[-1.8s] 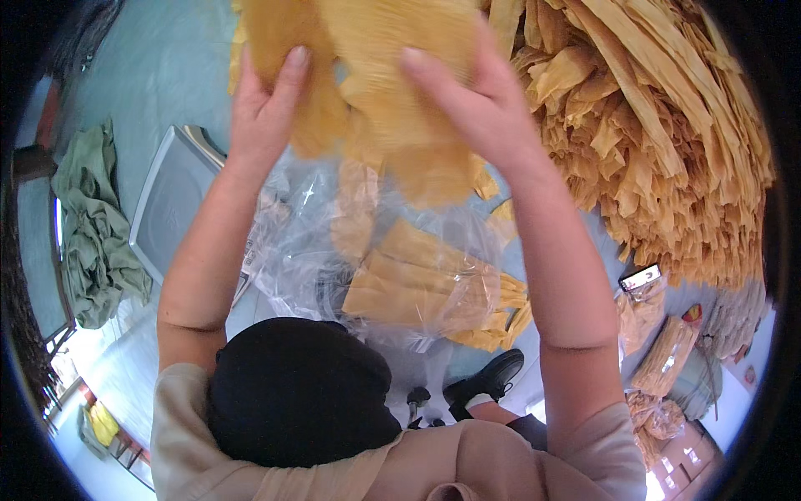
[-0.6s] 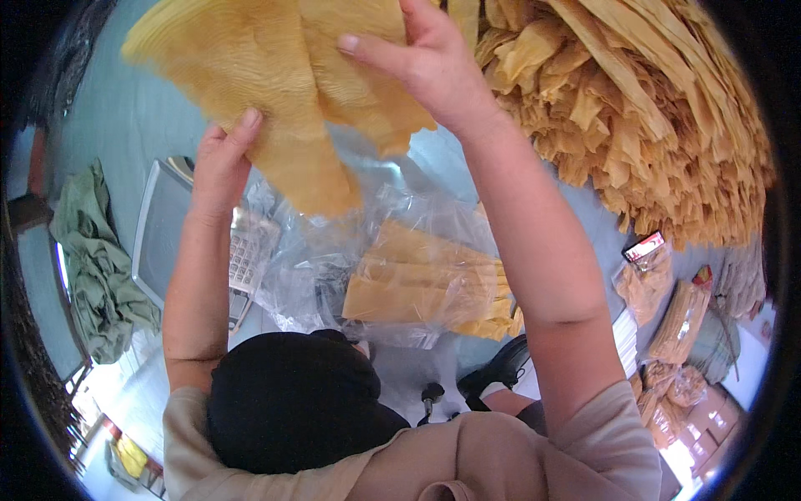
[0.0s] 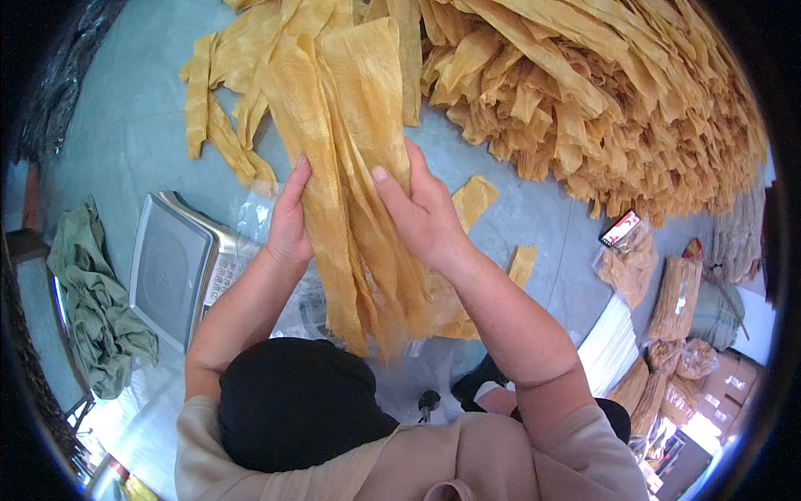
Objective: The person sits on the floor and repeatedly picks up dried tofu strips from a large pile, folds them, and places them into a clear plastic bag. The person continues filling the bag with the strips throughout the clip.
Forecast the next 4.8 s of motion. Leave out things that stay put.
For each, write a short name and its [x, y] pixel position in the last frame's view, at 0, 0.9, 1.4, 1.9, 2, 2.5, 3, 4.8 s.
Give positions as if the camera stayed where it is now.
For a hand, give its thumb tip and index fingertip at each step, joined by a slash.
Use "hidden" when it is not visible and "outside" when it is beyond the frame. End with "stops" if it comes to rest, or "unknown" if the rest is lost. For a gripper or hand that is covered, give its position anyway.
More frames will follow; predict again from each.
clear plastic bag: [313, 282] [349, 266] [344, 265] [360, 266] [350, 260] [340, 250] [352, 259] [352, 213]
bundle of dried tofu strips: [353, 188] [517, 302] [480, 319] [425, 324] [380, 318] [365, 314] [365, 314] hidden
left hand: [301, 157]/[335, 146] [405, 288]/[418, 271] [416, 270]/[418, 257] [446, 289]/[453, 284] [433, 291]/[442, 279] [376, 306]/[390, 278] [359, 293]/[369, 280] [355, 266]/[357, 285]
right hand: [372, 174]/[391, 136] [525, 318]/[528, 281] [492, 337]/[497, 299] [432, 322]/[414, 291] [392, 305]/[381, 278] [425, 410]/[429, 405] [409, 433]/[411, 430] [425, 248]/[426, 213]

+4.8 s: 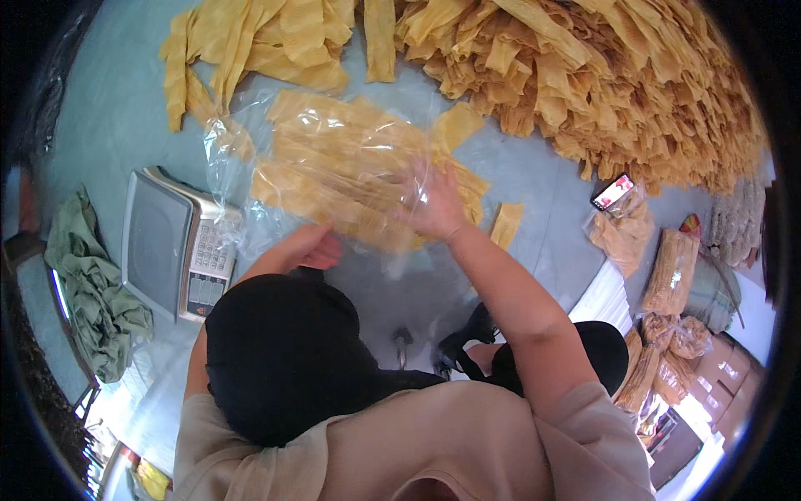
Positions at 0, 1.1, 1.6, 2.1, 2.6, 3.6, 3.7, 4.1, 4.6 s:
clear plastic bag: [323, 169] [334, 171] [353, 155] [336, 157] stops
bundle of dried tofu strips: hidden hidden hidden hidden hidden [404, 44] [395, 48] [391, 81] [417, 58]
left hand: [333, 223]/[336, 243] [270, 179]/[256, 184] [313, 197]/[322, 208] [272, 248]/[284, 252] [245, 302]/[260, 303] outside outside [366, 13]/[387, 24] outside/[402, 3]
right hand: [402, 203]/[402, 167] [468, 223]/[471, 233] [444, 178]/[459, 175] [607, 309]/[608, 287] [595, 348]/[582, 334] [443, 57]/[430, 34] [464, 11]/outside outside [423, 13]/[412, 17]

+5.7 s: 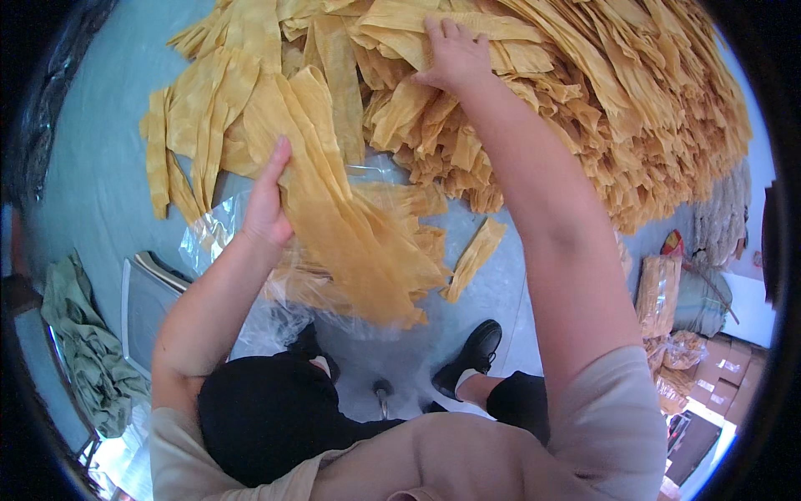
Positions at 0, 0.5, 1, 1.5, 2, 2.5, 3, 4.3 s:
clear plastic bag: [298, 269] [298, 269] [298, 269] [298, 269] [312, 235] [300, 259] [306, 251] [296, 292]
bundle of dried tofu strips: [332, 200] [294, 222] [408, 321] [418, 302] [445, 304] [412, 311] [348, 313] hidden
left hand: [279, 141]/[306, 138] [230, 210]/[275, 159] [376, 295]/[399, 259] [395, 268]/[398, 253] [371, 273]/[381, 259] [362, 293]/[369, 287] [351, 319]/[364, 314] [311, 180]/[331, 175]
right hand: [410, 53]/[422, 18] [423, 212]/[421, 194] [448, 301]/[483, 260] [417, 332]/[429, 284] [441, 322]/[452, 284] [425, 331]/[422, 286] [327, 306]/[321, 281] [448, 70]/[463, 40]

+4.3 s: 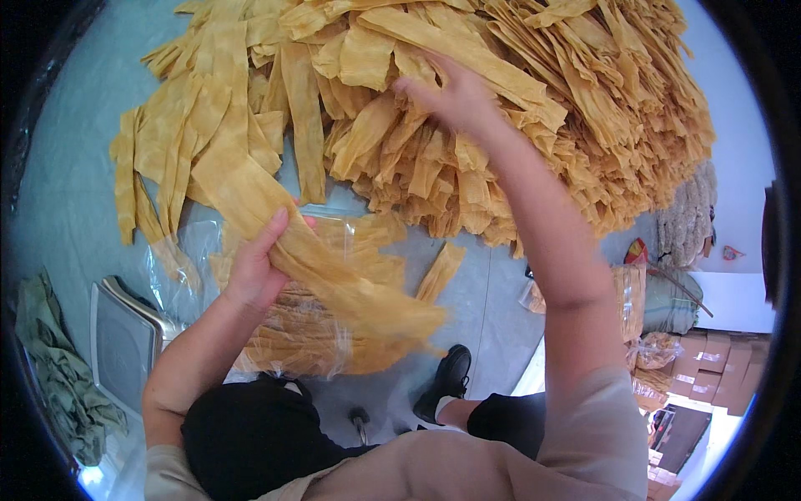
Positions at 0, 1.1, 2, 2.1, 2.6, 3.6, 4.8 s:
clear plastic bag: [275, 307] [275, 307] [275, 307] [275, 307] [275, 307] [263, 293] [257, 310]
bundle of dried tofu strips: [307, 257] [302, 263] [301, 260] [295, 267] [292, 332] [423, 307] hidden
left hand: [280, 210]/[298, 204] [263, 216]/[285, 214] [262, 243]/[283, 231] [254, 254]/[271, 234] [250, 322]/[272, 270] [341, 323]/[340, 309] [291, 224]/[296, 193]
right hand: [415, 102]/[431, 72] [435, 104]/[457, 94] [370, 329]/[365, 291] [369, 339]/[363, 303] [411, 327]/[417, 281] [434, 338]/[442, 292] [381, 191]/[392, 179]

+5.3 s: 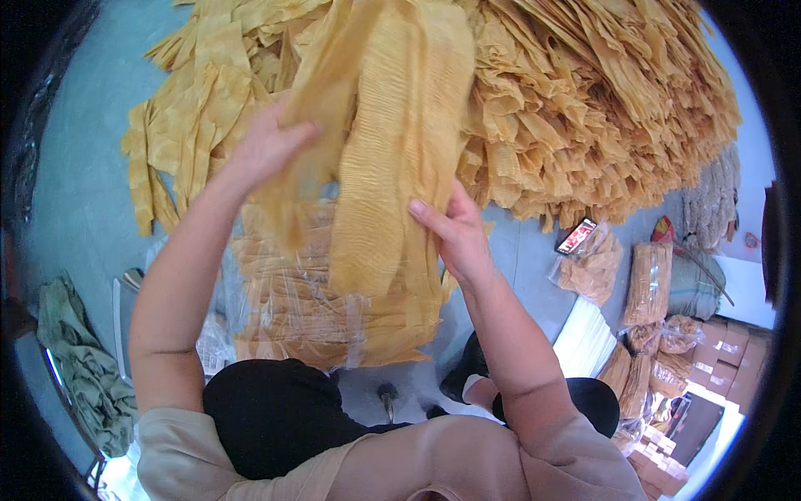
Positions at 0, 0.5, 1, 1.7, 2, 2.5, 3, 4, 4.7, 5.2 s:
clear plastic bag: [285, 282] [285, 282] [285, 282] [285, 282] [285, 282] [285, 282] [285, 282] [271, 293] [278, 281] [264, 287]
bundle of dried tofu strips: [394, 163] [313, 218] [310, 228] [287, 229] [285, 228] [341, 261] [353, 297] [420, 318] [350, 319] hidden
left hand: [314, 126]/[312, 101] [286, 189]/[293, 172] [273, 184]/[301, 177] [245, 175]/[271, 165] [261, 188]/[282, 182] [301, 218]/[321, 209] [321, 252]/[336, 238] [342, 294]/[343, 280] [310, 290]/[300, 258] [189, 177]/[173, 159]
right hand: [410, 205]/[411, 172] [375, 56]/[419, 37] [396, 216]/[415, 173] [359, 97]/[389, 63] [368, 123]/[417, 75] [384, 328]/[400, 266] [412, 345]/[412, 276] [447, 347]/[433, 309] [348, 307]/[340, 276] [333, 234]/[341, 227]

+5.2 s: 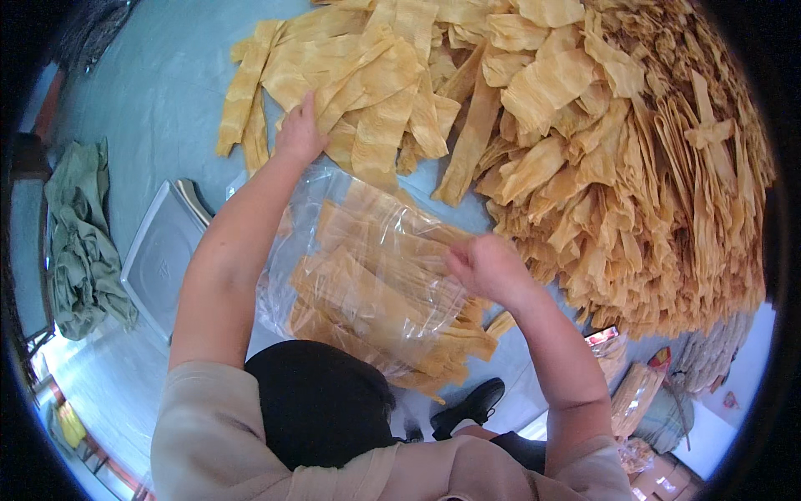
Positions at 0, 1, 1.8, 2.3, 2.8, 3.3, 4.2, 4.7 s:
bundle of dried tofu strips: [363, 94] [349, 113] [404, 130] [522, 249] [434, 302] [433, 306] [486, 350] [485, 340]
left hand: [318, 121]/[311, 93] [312, 90]/[327, 80] [388, 95]/[394, 86] [509, 301]/[541, 254] [453, 277]/[467, 279] [474, 285]/[473, 273] [432, 313]/[424, 297] [436, 307]/[433, 309]
right hand: [452, 261]/[458, 257] [362, 122]/[374, 105] [461, 95]/[464, 80] [680, 208]/[677, 146] [464, 350]/[496, 308] [459, 363]/[498, 315] [489, 366]/[494, 331] [492, 362]/[491, 322]

